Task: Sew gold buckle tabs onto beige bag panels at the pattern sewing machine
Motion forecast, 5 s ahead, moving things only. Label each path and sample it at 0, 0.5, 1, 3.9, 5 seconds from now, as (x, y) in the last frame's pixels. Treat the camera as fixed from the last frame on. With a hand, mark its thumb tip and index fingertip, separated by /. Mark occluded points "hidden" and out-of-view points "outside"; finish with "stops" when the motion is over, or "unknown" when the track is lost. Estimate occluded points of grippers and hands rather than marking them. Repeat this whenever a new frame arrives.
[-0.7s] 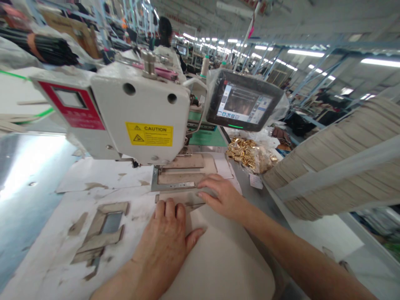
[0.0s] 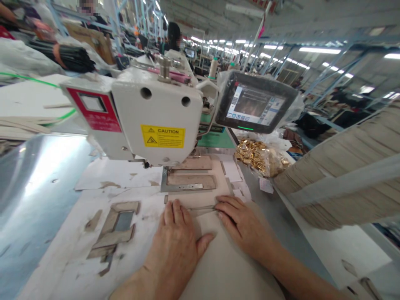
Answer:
beige bag panel: (197, 185) (203, 187) (202, 186) (209, 187) (209, 187)
gold buckle: hidden hidden hidden (224, 167) (217, 173)
narrow beige tab: hidden hidden hidden (125, 176) (194, 174)
left hand: (205, 231)/(183, 205) (206, 229)/(189, 210) (206, 228)/(190, 210) (119, 179)/(122, 177) (203, 194)/(210, 188)
right hand: (221, 213)/(212, 210) (232, 215)/(228, 202) (229, 212)/(223, 197) (229, 164)/(228, 167) (215, 193)/(205, 184)

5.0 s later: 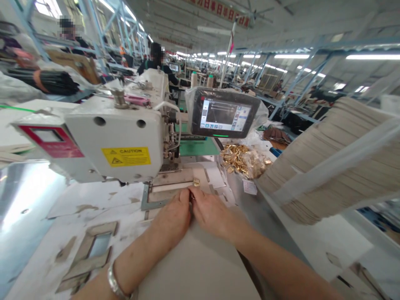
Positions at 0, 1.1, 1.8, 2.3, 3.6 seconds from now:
left hand: (184, 206)/(191, 198) (188, 205)/(178, 188) (183, 206)/(178, 188) (182, 206)/(169, 189) (179, 203)/(173, 189)
right hand: (194, 204)/(185, 195) (186, 181)/(192, 184) (186, 180)/(194, 182) (185, 180)/(192, 181) (191, 184)/(197, 184)

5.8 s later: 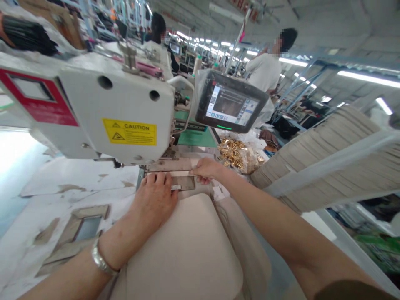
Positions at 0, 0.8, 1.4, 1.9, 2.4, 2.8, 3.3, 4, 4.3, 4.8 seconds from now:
beige bag panel: (184, 250) (184, 250) (184, 250) (184, 250) (184, 250) (184, 250) (184, 250) (184, 250) (167, 255) (160, 265)
gold buckle: (193, 172) (191, 174) (193, 171) (186, 173) (164, 174) (160, 170) (182, 169) (194, 165) (198, 167) (294, 226)
narrow beige tab: (175, 173) (173, 176) (174, 172) (163, 175) (137, 176) (133, 171) (159, 170) (170, 171) (171, 174) hidden
left hand: (176, 188)/(172, 179) (164, 191)/(160, 181) (164, 190)/(159, 181) (150, 188)/(138, 180) (122, 188)/(107, 180) (114, 185)/(100, 178) (134, 188)/(126, 181) (162, 216)/(163, 206) (161, 217)/(165, 213) (164, 216)/(170, 215)
right hand: (190, 175)/(194, 177) (191, 175)/(194, 177) (194, 174)/(196, 176) (186, 175)/(187, 177) (163, 177)/(164, 178) (157, 173)/(158, 175) (181, 171)/(182, 171) (193, 170)/(194, 171) (194, 171)/(194, 172) unknown

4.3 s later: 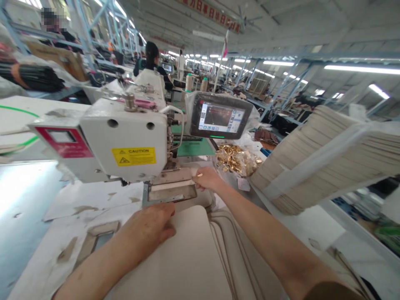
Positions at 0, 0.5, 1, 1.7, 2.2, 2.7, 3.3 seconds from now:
beige bag panel: (172, 257) (169, 265) (184, 262) (196, 213) (201, 193) (182, 196) (181, 195)
gold buckle: (199, 175) (298, 224) stops
left hand: (167, 227)/(170, 223) (169, 225)/(175, 224) (188, 222)/(187, 225) (190, 252)/(195, 223) (196, 253)/(197, 221) (186, 245)/(172, 217) (182, 241)/(169, 227)

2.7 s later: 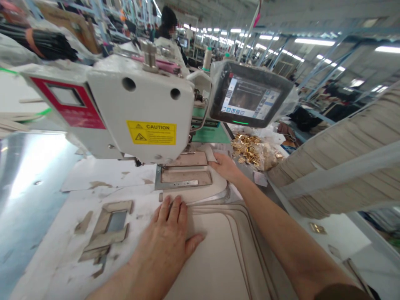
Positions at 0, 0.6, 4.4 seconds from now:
gold buckle: (317, 227) (317, 227) (226, 181)
left hand: (198, 234)/(185, 203) (194, 229)/(181, 213) unknown

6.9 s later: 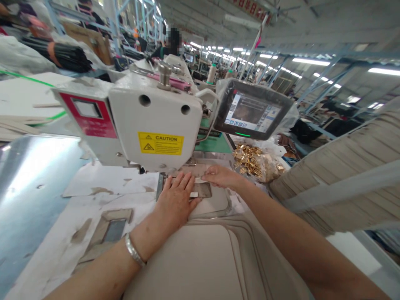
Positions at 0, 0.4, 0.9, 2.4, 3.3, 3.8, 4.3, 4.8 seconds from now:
gold buckle: hidden hidden hidden (208, 178) (211, 180) (196, 180) (172, 181) (189, 176)
narrow beige tab: (195, 180) (197, 180) (200, 179) (188, 180) (190, 180) (175, 181) (148, 181) (167, 176)
left hand: (198, 197)/(194, 178) (197, 197)/(196, 180) (198, 197)/(195, 179) (197, 197)/(197, 183) (181, 197)/(179, 188) (167, 198)/(157, 192) (141, 199)/(128, 193) (157, 196)/(150, 185)
right hand: (199, 178)/(207, 180) (204, 181)/(212, 183) (205, 178)/(211, 179) (207, 179)/(211, 182) (210, 181)/(213, 182) (195, 182)/(197, 183) (172, 183)/(173, 184) (188, 177)/(189, 179)

